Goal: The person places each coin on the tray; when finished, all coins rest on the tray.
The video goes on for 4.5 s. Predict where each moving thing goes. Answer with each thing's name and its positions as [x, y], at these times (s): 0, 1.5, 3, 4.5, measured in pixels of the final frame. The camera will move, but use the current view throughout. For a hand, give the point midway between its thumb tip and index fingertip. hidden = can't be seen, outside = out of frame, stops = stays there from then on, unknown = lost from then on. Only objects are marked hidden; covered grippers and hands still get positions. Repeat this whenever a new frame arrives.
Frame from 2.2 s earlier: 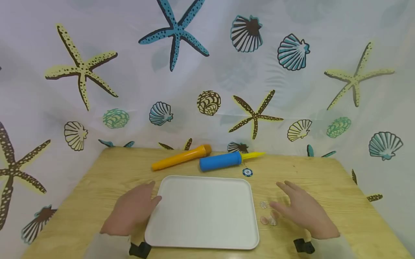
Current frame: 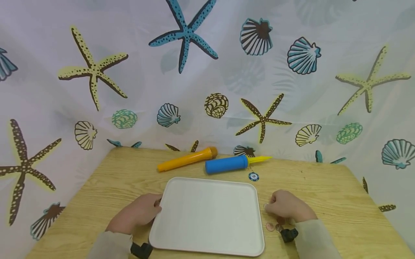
copper coin: hidden hidden [284, 210] [222, 209]
right hand: [253, 202] [252, 204] [266, 204] [210, 201]

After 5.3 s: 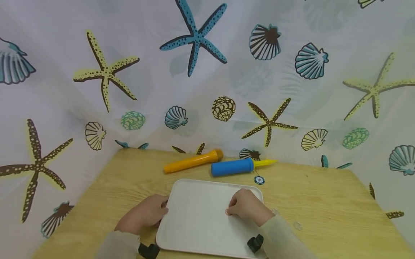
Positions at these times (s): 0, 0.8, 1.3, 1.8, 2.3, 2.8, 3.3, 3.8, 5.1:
copper coin: [287, 224] [287, 224] [287, 225] [288, 225] [286, 222] [258, 210] [241, 212] stops
right hand: [214, 203] [255, 200] [266, 216] [269, 216] [267, 214] [242, 201] [228, 203] [226, 204] [255, 199]

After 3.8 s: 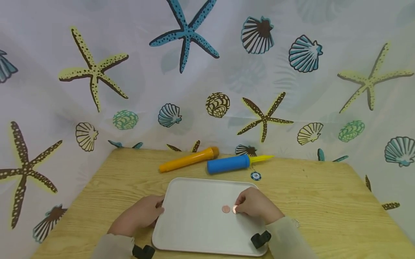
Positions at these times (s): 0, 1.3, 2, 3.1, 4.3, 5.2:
right hand: [222, 202] [251, 196] [255, 201] [258, 204] [255, 199] [257, 203]

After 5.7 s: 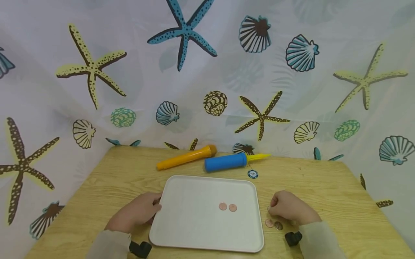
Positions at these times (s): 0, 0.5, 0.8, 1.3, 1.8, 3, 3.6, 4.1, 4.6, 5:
silver coin: [278, 226] [278, 226] [278, 226] [278, 226] [278, 226] [278, 226] [278, 226] [278, 225] [276, 223] [259, 214]
right hand: [256, 203] [257, 205] [256, 205] [256, 204] [254, 202] [257, 205] [257, 210] [260, 215] [259, 213] [243, 204]

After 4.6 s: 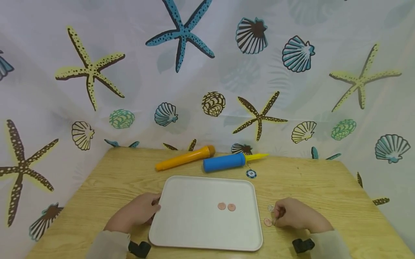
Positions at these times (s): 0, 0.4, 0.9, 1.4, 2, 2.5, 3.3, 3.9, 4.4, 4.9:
silver coin: [274, 222] [258, 213] [245, 208] stops
copper coin: [268, 222] [268, 222] [268, 222] [268, 222] [268, 222] [267, 220] [267, 220] [245, 214] [222, 216] [223, 216]
right hand: [258, 212] [242, 204] [229, 200] [228, 201] [246, 203] [249, 212] [250, 212] [229, 205] [208, 209] [209, 207]

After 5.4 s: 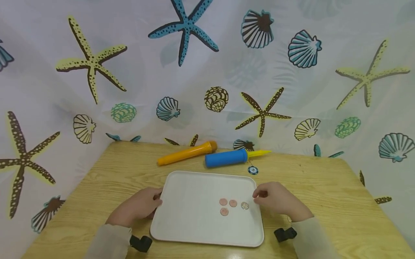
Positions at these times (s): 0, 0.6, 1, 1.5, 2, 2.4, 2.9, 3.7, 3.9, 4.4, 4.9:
right hand: [239, 192] [254, 196] [256, 197] [260, 198] [261, 199] [260, 198] [259, 198] [255, 195] stops

